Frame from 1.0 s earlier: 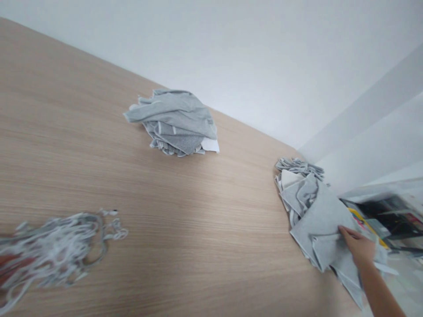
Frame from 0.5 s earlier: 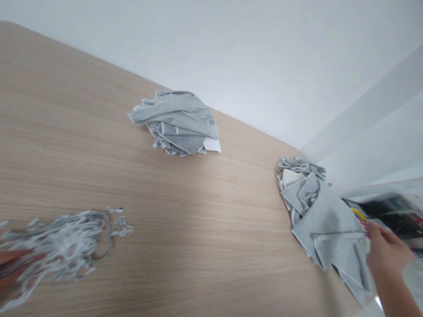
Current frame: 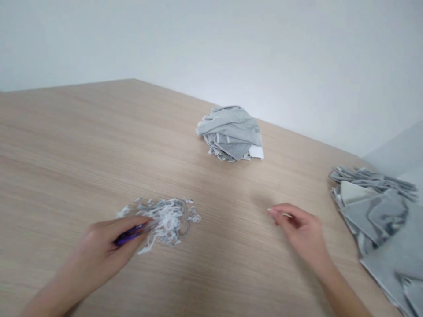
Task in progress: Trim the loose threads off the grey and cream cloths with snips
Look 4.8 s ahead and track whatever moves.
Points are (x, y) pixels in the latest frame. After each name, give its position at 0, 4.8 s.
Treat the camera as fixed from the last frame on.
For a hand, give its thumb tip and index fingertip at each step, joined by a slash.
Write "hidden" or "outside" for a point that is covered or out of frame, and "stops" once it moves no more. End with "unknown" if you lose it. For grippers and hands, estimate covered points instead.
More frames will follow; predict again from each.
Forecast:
right hand: (275, 212)/(272, 214) (295, 211)/(288, 200)

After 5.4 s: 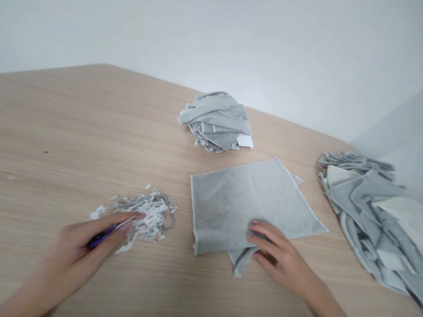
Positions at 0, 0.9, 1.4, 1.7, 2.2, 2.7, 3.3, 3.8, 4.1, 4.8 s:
purple-handled thread snips: (109, 232) (181, 236) (199, 220) (232, 218) (235, 242) (238, 231) (240, 234) stops
grey cloth with white edging: (250, 207) (257, 206) (262, 205) (261, 203) (256, 201) stops
left hand: (132, 229)/(136, 219) (173, 245)/(201, 229) (219, 230)/(227, 222) (238, 230)/(246, 223) (231, 245)/(246, 233) (238, 235)/(246, 222) (245, 242)/(244, 222) (246, 243)/(245, 224) (245, 242)/(244, 224) (244, 242)/(243, 228)

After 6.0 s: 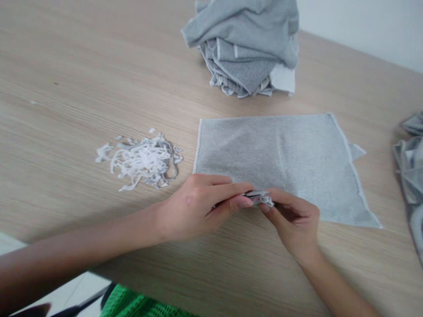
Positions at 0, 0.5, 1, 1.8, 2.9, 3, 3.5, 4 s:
purple-handled thread snips: (250, 195) (191, 154) (115, 150) (107, 155) (170, 227) (154, 220) (141, 204) (135, 208)
grey cloth with white edging: (281, 164) (292, 168) (280, 165) (288, 171) (273, 170) (277, 169) (273, 172) (266, 175)
left hand: (250, 204)/(255, 195) (183, 167)/(193, 143) (112, 164)/(124, 148) (98, 170)/(96, 151) (184, 224)/(196, 228) (171, 215)/(185, 219) (156, 197)/(170, 198) (150, 199)/(165, 198)
right hand: (258, 206)/(257, 202) (258, 205)/(258, 201) (257, 209)/(259, 201) (255, 206)/(254, 201) (256, 223)/(244, 217) (260, 228)/(247, 221) (238, 219)/(231, 201) (205, 203)/(191, 192)

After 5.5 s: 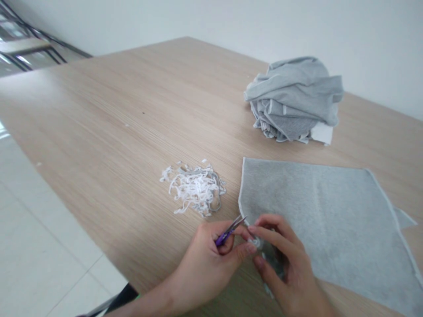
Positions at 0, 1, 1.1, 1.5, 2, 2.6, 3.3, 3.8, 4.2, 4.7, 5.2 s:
purple-handled thread snips: (229, 232) (242, 234) (245, 231) (243, 238) (247, 242) (249, 243) (250, 242) (250, 240) (244, 237) (205, 205) (187, 183)
left hand: (255, 242)/(250, 248) (243, 245)/(254, 222) (246, 239)/(260, 224) (256, 243)/(265, 228) (262, 245)/(267, 229) (262, 246)/(265, 231) (259, 244)/(265, 230) (255, 242)/(263, 229) (249, 237)/(258, 229) (209, 211)/(214, 197) (179, 196)/(187, 181)
right hand: (258, 252)/(250, 233) (263, 245)/(254, 240) (263, 244)/(255, 239) (263, 244)/(256, 235) (263, 244)/(256, 236) (264, 243)/(256, 238) (263, 243)/(254, 239) (263, 242)/(255, 242) (263, 241)/(254, 238) stops

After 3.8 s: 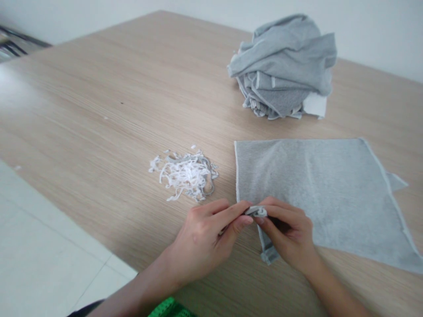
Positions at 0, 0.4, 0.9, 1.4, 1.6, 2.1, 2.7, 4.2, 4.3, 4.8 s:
purple-handled thread snips: (241, 217) (234, 214) (191, 189) (173, 169) (149, 170) (184, 220) (179, 220) (193, 224) (196, 224) (236, 224)
grey cloth with white edging: (317, 195) (315, 196) (315, 197) (312, 196) (311, 194) (311, 198) (311, 198) (302, 196) (300, 195) (306, 192)
left hand: (246, 218)/(253, 206) (240, 214)/(248, 206) (195, 194)/(200, 180) (166, 183)/(172, 167) (152, 179)/(153, 161) (194, 219)/(200, 202) (189, 220)/(197, 202) (205, 228)/(211, 207) (208, 229)/(215, 209) (243, 232)/(251, 207)
right hand: (255, 218)/(246, 218) (255, 217)/(245, 214) (255, 217)/(246, 215) (255, 217)/(246, 213) (254, 217)/(245, 215) (245, 227)/(239, 217) (317, 259)/(304, 219) (235, 227)/(224, 222) (239, 225)/(227, 222) (250, 223)/(250, 217)

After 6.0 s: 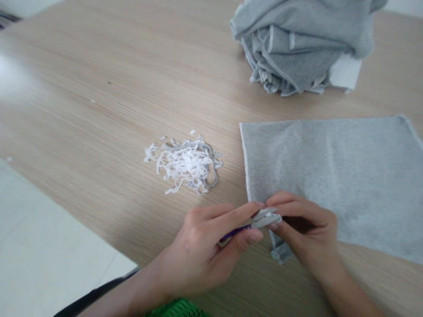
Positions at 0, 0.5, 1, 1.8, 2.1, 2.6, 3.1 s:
purple-handled thread snips: (250, 224) (255, 219) (244, 220) (201, 228) (187, 226) (136, 204) (111, 173)
grey cloth with white edging: (335, 183) (335, 182) (338, 182) (326, 190) stops
left hand: (256, 235)/(264, 207) (255, 231)/(263, 208) (249, 225)/(261, 209) (208, 235)/(221, 213) (194, 234)/(207, 208) (146, 204)/(156, 182) (117, 174)/(126, 158)
right hand: (264, 220)/(268, 217) (264, 219)/(266, 216) (261, 218)/(265, 216) (315, 159)/(317, 153) (295, 152)/(298, 149) (317, 146)/(314, 151) (195, 154)/(189, 158)

